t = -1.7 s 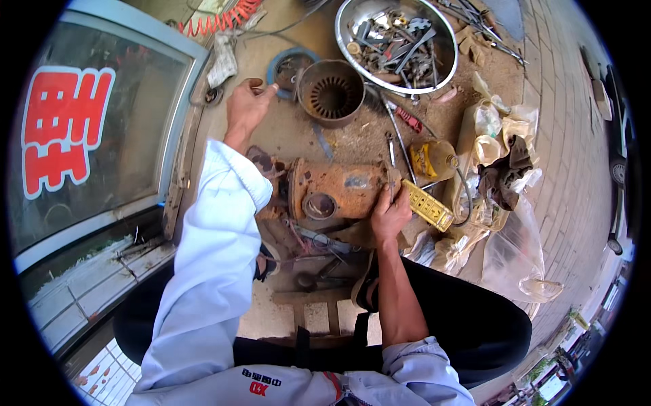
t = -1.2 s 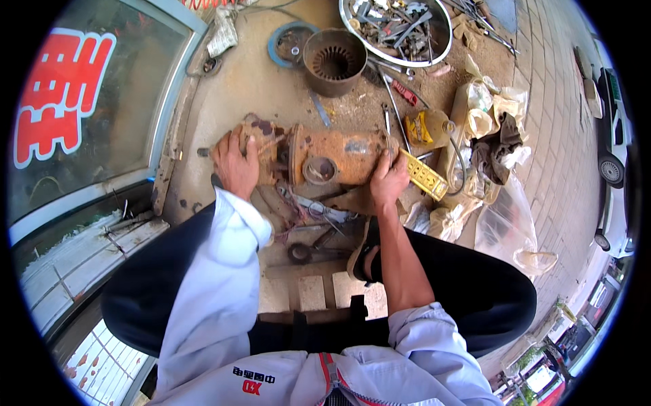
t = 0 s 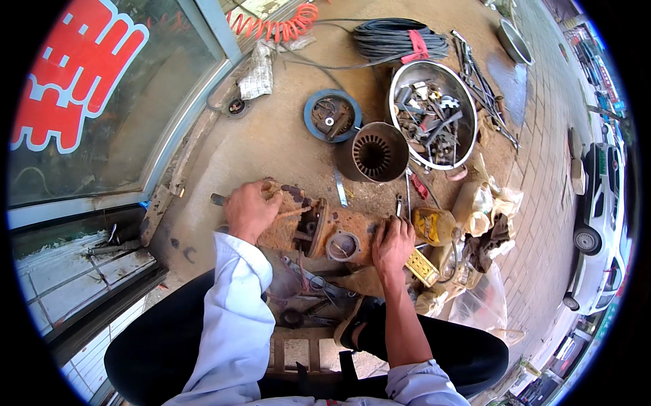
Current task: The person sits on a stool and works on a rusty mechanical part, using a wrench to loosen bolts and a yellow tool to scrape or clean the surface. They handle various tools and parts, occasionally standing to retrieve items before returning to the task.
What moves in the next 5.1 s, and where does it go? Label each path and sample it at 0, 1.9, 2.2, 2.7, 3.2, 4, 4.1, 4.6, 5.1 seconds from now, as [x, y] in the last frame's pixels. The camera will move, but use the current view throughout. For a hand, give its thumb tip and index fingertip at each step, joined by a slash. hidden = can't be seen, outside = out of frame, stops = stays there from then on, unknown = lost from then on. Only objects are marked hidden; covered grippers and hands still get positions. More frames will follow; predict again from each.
left hand: [274, 195]/[267, 188] [290, 227]/[289, 220] [299, 229]/[299, 218] [302, 230]/[303, 220] [302, 229]/[305, 220] [301, 226]/[303, 219] [300, 227]/[302, 218] [298, 225]/[301, 218] [299, 217]/[299, 210]
right hand: [385, 222]/[392, 217] [381, 224]/[387, 224] [381, 224]/[387, 225] [379, 224]/[385, 225] [379, 224]/[385, 226] [378, 223]/[384, 225] [377, 223]/[383, 225] [374, 224]/[382, 225] [456, 251]/[460, 240]

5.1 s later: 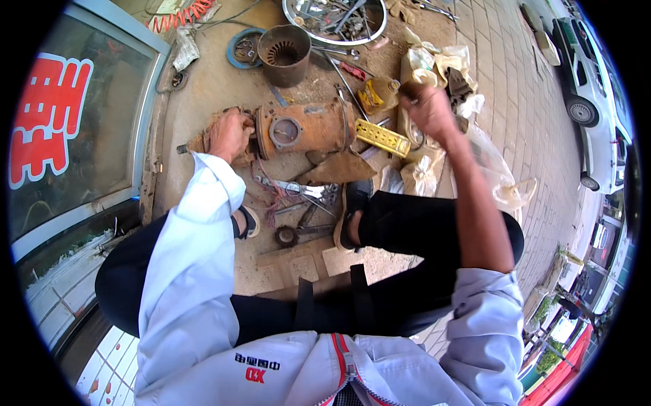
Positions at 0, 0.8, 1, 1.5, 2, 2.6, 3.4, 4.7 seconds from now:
large black-handled screwdriver: [307, 215] [307, 215] [307, 215] [307, 216] [295, 225] [218, 69] [210, 86] hidden
right hand: [399, 99]/[401, 90] [392, 158]/[395, 154] [352, 200]/[354, 197] [309, 225]/[313, 221] [304, 236]/[299, 230] [228, 82]/[234, 59] [215, 96]/[222, 74] [215, 99]/[217, 88]

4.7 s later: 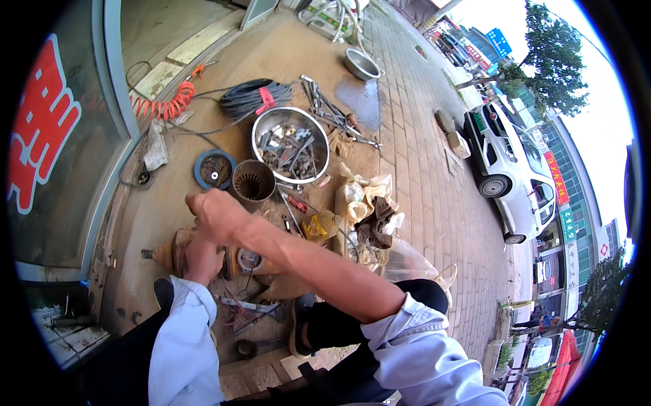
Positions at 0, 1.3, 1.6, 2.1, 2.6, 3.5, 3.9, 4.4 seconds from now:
large black-handled screwdriver: hidden [206, 190] hidden hidden hidden hidden [213, 238] [211, 225]
right hand: [203, 220]/[205, 210] [204, 218]/[206, 206] [201, 220]/[203, 215] [197, 224]/[198, 215] [196, 224]/[197, 213] [195, 223]/[195, 221] [205, 217]/[205, 209] [207, 207]/[205, 198]

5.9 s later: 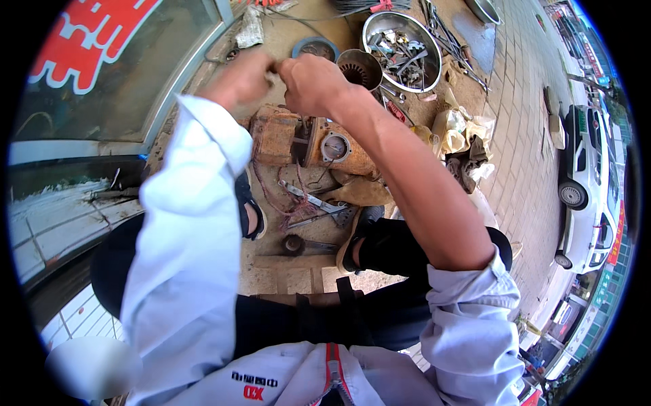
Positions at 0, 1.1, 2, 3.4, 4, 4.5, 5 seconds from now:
large black-handled screwdriver: hidden [298, 110] [302, 103] [300, 92] [299, 91] [293, 100] [286, 100]
left hand: [269, 81]/[277, 68] outside outside outside outside [198, 135]/[177, 106] [215, 176]/[193, 149]
right hand: [283, 93]/[290, 79] [283, 95]/[294, 82] [291, 93]/[300, 79] [300, 95]/[297, 84] [283, 69]/[289, 77] [276, 89]/[278, 104] [264, 73]/[272, 90]

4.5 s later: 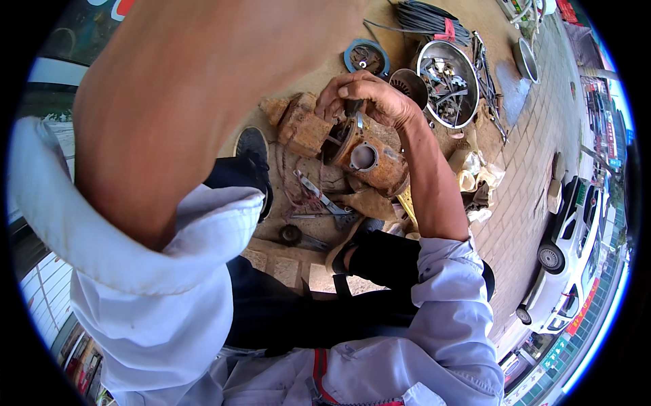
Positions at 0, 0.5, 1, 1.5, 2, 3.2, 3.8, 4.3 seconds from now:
large black-handled screwdriver: [353, 105] [344, 100] [359, 98] [368, 103] [373, 97] [344, 93] [370, 100] [392, 139]
left hand: [294, 130]/[276, 86] [285, 175]/[268, 137] [285, 225]/[271, 193] [288, 228]/[275, 196] [286, 230]/[274, 201] [332, 90]/[323, 64] [373, 153]/[378, 156] [352, 128]/[362, 126]
right hand: [341, 88]/[335, 103] [329, 65]/[329, 85] [339, 74]/[352, 93] [351, 80]/[356, 102] [360, 76]/[361, 94] [328, 61]/[339, 83] [343, 80]/[354, 89] [371, 104]/[366, 103]

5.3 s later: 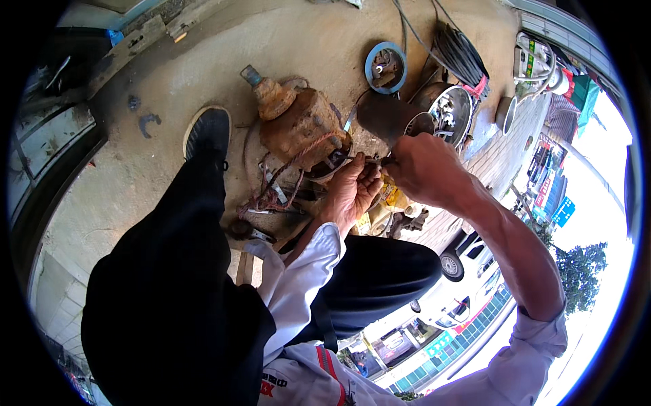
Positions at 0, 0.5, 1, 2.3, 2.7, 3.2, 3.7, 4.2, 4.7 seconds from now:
large black-handled screwdriver: [384, 161] [381, 156] [382, 163] [265, 237] stops
thin metal rod tool: hidden hidden hidden hidden [293, 165] [329, 187] [356, 214] [343, 182] [294, 175]
left hand: [357, 153]/[364, 159] [355, 147]/[365, 156] [359, 154]/[371, 164] [528, 311]/[551, 280] [533, 319]/[564, 293] [503, 302]/[523, 289] [482, 302]/[508, 288] [468, 312]/[506, 295] [482, 298]/[514, 280]
right hand: [397, 169]/[408, 166] [395, 169]/[405, 166] [401, 177]/[406, 177] [284, 211]/[290, 202] [287, 164]/[290, 159] [321, 193]/[312, 193] [344, 218]/[342, 212] [336, 192]/[337, 182] [294, 200]/[294, 190]

